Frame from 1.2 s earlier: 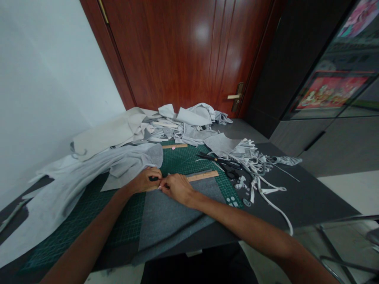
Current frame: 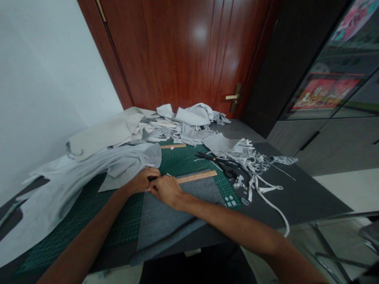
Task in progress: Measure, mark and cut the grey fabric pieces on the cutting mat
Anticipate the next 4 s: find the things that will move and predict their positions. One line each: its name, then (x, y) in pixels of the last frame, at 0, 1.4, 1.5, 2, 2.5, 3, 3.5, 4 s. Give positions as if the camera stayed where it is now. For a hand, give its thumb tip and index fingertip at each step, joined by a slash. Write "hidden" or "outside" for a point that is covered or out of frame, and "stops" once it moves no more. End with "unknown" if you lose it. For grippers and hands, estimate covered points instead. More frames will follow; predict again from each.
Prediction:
pink tailor's chalk: (148, 190) (168, 185) (170, 185) (176, 184) (182, 183) (190, 181) (199, 179) (209, 176)
right hand: (151, 189)/(151, 190) (170, 186)/(169, 186) (171, 186)/(170, 185) (177, 184)/(176, 184) (183, 183)/(181, 183) (191, 181)/(189, 182) (200, 179)/(199, 180) (209, 176)/(209, 177)

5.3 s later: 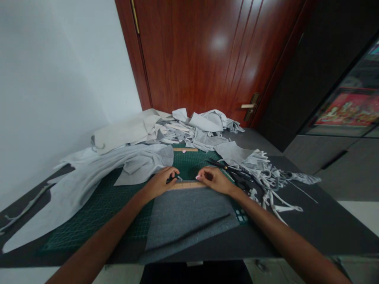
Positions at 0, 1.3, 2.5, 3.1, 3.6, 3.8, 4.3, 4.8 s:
long wooden ruler: (190, 185) (200, 194) (199, 189) (199, 188) (199, 187) (199, 188) (201, 187) (202, 186)
pink tailor's chalk: (197, 177) (198, 220) (201, 199) (199, 210) (200, 202) (204, 188) (208, 179) (211, 174)
left hand: (175, 179)/(179, 175) (185, 201)/(192, 196) (185, 196)/(194, 193) (184, 193)/(195, 191) (186, 193)/(193, 190) (185, 193)/(192, 192) (188, 189)/(188, 192) (186, 190)/(191, 188)
right hand: (197, 177)/(199, 179) (199, 225)/(196, 225) (201, 202)/(201, 201) (200, 213)/(198, 213) (200, 205)/(200, 204) (203, 189)/(204, 191) (208, 179)/(207, 182) (210, 176)/(209, 177)

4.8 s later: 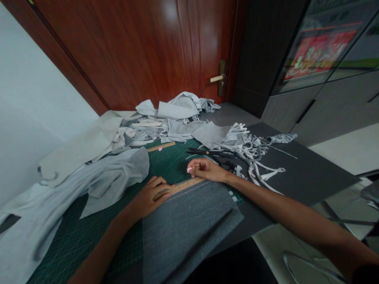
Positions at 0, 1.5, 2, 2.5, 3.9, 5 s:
pink tailor's chalk: (189, 170) (191, 176) (187, 178) (189, 178) (189, 181) (196, 176)
right hand: (188, 173)/(189, 173) (190, 177)/(189, 176) (187, 179)/(186, 180) (188, 179)/(189, 179) (191, 181)/(189, 182) (198, 176)/(196, 178)

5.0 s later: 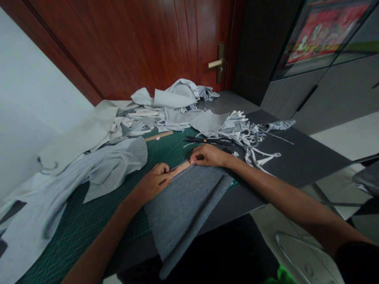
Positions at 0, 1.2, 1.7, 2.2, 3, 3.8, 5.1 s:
long wooden ruler: (180, 169) (179, 169) (179, 170) (178, 169) (178, 170) (172, 176) (175, 173)
pink tailor's chalk: (192, 163) (200, 157) (203, 156) (205, 154) (208, 153) (174, 176) (178, 173)
right hand: (194, 163)/(192, 164) (202, 158)/(200, 159) (203, 156)/(203, 157) (206, 155)/(205, 155) (209, 152)/(208, 153) (176, 177)/(174, 178) (182, 172)/(178, 174)

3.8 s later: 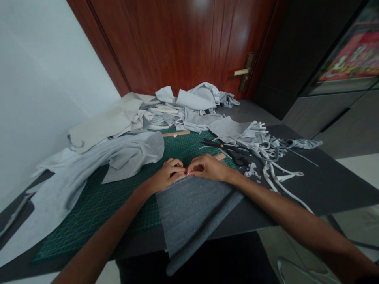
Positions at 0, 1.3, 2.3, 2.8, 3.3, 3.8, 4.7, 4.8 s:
pink tailor's chalk: (189, 174) (192, 172) (209, 164) (200, 167) stops
left hand: (185, 173)/(188, 176) (182, 172)/(189, 173) (182, 172)/(188, 173) (182, 173)/(188, 174) (184, 175)/(189, 176) (180, 177)/(188, 176) (162, 192)/(174, 185) (159, 185)/(169, 185)
right hand: (190, 175)/(188, 175) (196, 172)/(192, 173) (212, 163)/(209, 165) (200, 169)/(200, 169) (195, 168)/(196, 169) stops

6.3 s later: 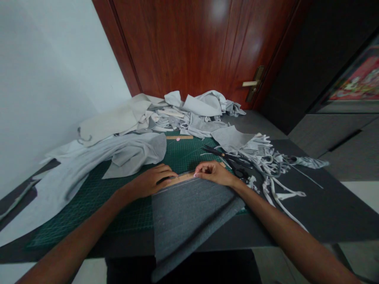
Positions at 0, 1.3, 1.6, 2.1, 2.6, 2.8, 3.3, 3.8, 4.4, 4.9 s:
pink tailor's chalk: (196, 175) (180, 173) (180, 172) (178, 178) (172, 186) (172, 185) (172, 185) (175, 183) (182, 180) (188, 178)
right hand: (194, 176)/(196, 177) (177, 174)/(180, 176) (178, 174)/(180, 175) (176, 180)/(178, 180) (173, 186)/(172, 187) (174, 186)/(172, 188) (176, 186)/(172, 186) (179, 184)/(175, 185) (186, 181)/(182, 182) (191, 179)/(188, 180)

